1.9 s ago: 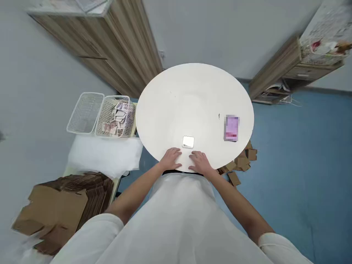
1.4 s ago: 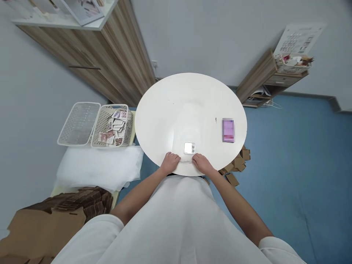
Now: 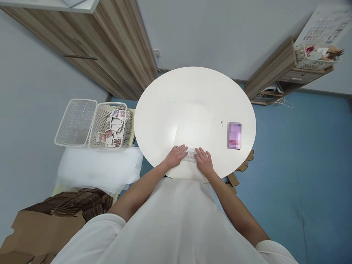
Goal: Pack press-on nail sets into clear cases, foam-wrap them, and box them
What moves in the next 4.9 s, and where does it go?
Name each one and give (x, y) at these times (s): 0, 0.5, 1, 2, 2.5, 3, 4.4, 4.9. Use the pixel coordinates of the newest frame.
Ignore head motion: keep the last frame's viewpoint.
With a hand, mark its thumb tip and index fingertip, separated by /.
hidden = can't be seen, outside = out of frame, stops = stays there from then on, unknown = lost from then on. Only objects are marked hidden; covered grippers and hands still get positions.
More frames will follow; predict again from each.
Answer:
white foam wrap: (190, 147) (190, 149) (187, 154) (187, 150) (189, 150) (185, 162) (187, 153) (185, 154)
left hand: (181, 157)/(188, 155) (186, 163)/(188, 157) (184, 164)/(185, 162) (176, 150)/(172, 152) (184, 161)/(189, 151) (183, 173)/(185, 165) (183, 163)/(187, 152) (183, 167)/(184, 159)
right hand: (198, 160)/(193, 157) (191, 163)/(192, 156) (190, 165)/(192, 162) (202, 154)/(201, 150) (193, 162)/(191, 155) (191, 174)/(190, 167) (192, 164)/(190, 155) (190, 169)/(191, 162)

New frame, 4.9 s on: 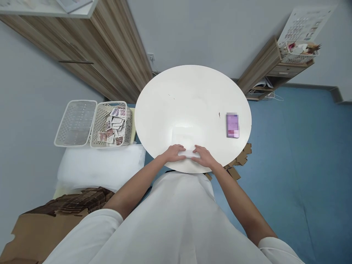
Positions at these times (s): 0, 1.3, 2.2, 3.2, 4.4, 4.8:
white foam wrap: (187, 145) (186, 139) (184, 139) (186, 138) (184, 144) (186, 143)
left hand: (185, 158)/(186, 151) (186, 156)/(189, 145) (179, 144)/(177, 142) (186, 150)/(188, 143) (180, 149)/(180, 144) (180, 147)/(179, 142)
right hand: (192, 159)/(193, 153) (198, 144)/(199, 144) (191, 147)/(191, 143) (189, 152)/(185, 142) (188, 143)/(185, 138) (189, 150)/(187, 145)

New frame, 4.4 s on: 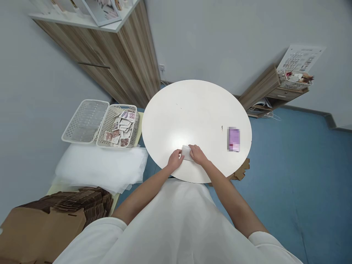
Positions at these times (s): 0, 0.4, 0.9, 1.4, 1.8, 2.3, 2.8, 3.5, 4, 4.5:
white foam wrap: (187, 153) (188, 151) (188, 151) (160, 137) (153, 130) stops
brown cardboard mailer box: (41, 233) (41, 233) (41, 233) (41, 233) (41, 233) (41, 233) (41, 233) (41, 233) outside outside
left hand: (183, 156)/(183, 152) (183, 154)/(183, 150) (183, 155)/(182, 155) (154, 143)/(154, 141) (147, 137)/(147, 133) (146, 137)/(143, 131) (142, 163)/(141, 160) (73, 235)/(60, 235) (64, 254)/(71, 246) outside/(61, 255)
right hand: (191, 152)/(188, 147) (191, 159)/(190, 154) (191, 162)/(191, 154) (160, 147)/(163, 140) (152, 141)/(155, 134) (154, 140)/(155, 133) (154, 158)/(153, 155) (77, 220)/(70, 210) (68, 211)/(67, 208) (84, 242)/(88, 232)

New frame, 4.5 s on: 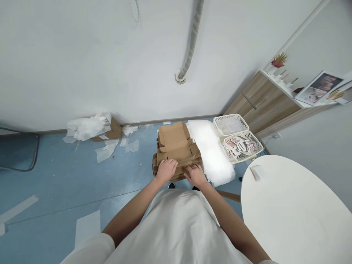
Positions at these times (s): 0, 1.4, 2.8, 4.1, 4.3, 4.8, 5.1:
brown cardboard mailer box: (176, 147) (282, 204) (288, 234) (288, 231) (283, 228) (273, 223) (273, 224)
left hand: (177, 164)/(177, 166) (256, 199)/(253, 196) (264, 226)/(273, 228) (269, 231)/(285, 227) (260, 222)/(274, 209) (256, 209)/(258, 202) (262, 214)/(258, 205)
right hand: (184, 175)/(186, 172) (312, 245)/(307, 235) (312, 263)/outside (279, 251)/(299, 244) (272, 249)/(291, 243) (261, 241)/(282, 239) (257, 238)/(280, 235)

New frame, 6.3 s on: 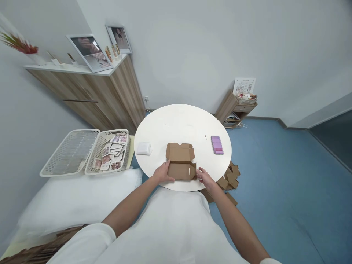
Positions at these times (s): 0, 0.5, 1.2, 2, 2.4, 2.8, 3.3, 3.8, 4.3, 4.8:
white foam wrap: (144, 149) (144, 149) (144, 149) (144, 149) (144, 149) (147, 149) (157, 155) (189, 154) (194, 155) (194, 156)
brown cardboard mailer box: (181, 163) (185, 163) (191, 154) (193, 147) stops
left hand: (174, 180)/(171, 160) (180, 180)/(171, 162) (187, 169)/(181, 160) (178, 162)/(168, 153) (139, 154)/(132, 151) (145, 153)/(141, 149) (152, 157)/(149, 157) (185, 156)/(185, 157) (189, 159)/(189, 157) (190, 162)/(190, 162)
right hand: (198, 170)/(198, 167) (197, 173)/(198, 171) (204, 163)/(203, 161) (203, 160)/(207, 151) (163, 161)/(164, 156) (147, 155)/(151, 151) (160, 157)/(162, 156) (193, 157)/(193, 155) (199, 160)/(197, 156) (198, 164)/(195, 158)

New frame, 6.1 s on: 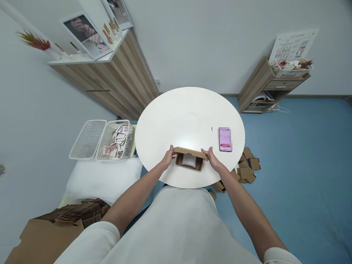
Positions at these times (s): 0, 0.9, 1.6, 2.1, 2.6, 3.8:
brown cardboard mailer box: (189, 156) (183, 157) (183, 157) (180, 161) (179, 159) (185, 157)
left hand: (172, 146)/(180, 149) (172, 158)/(171, 150) (171, 165)/(170, 153) (168, 162)/(170, 154) (166, 156)/(170, 148) (171, 163)/(174, 158)
right hand: (211, 148)/(200, 150) (196, 155)/(199, 150) (189, 167)/(197, 159) (189, 170)/(193, 159) (192, 159)/(191, 155) (194, 167)/(194, 163)

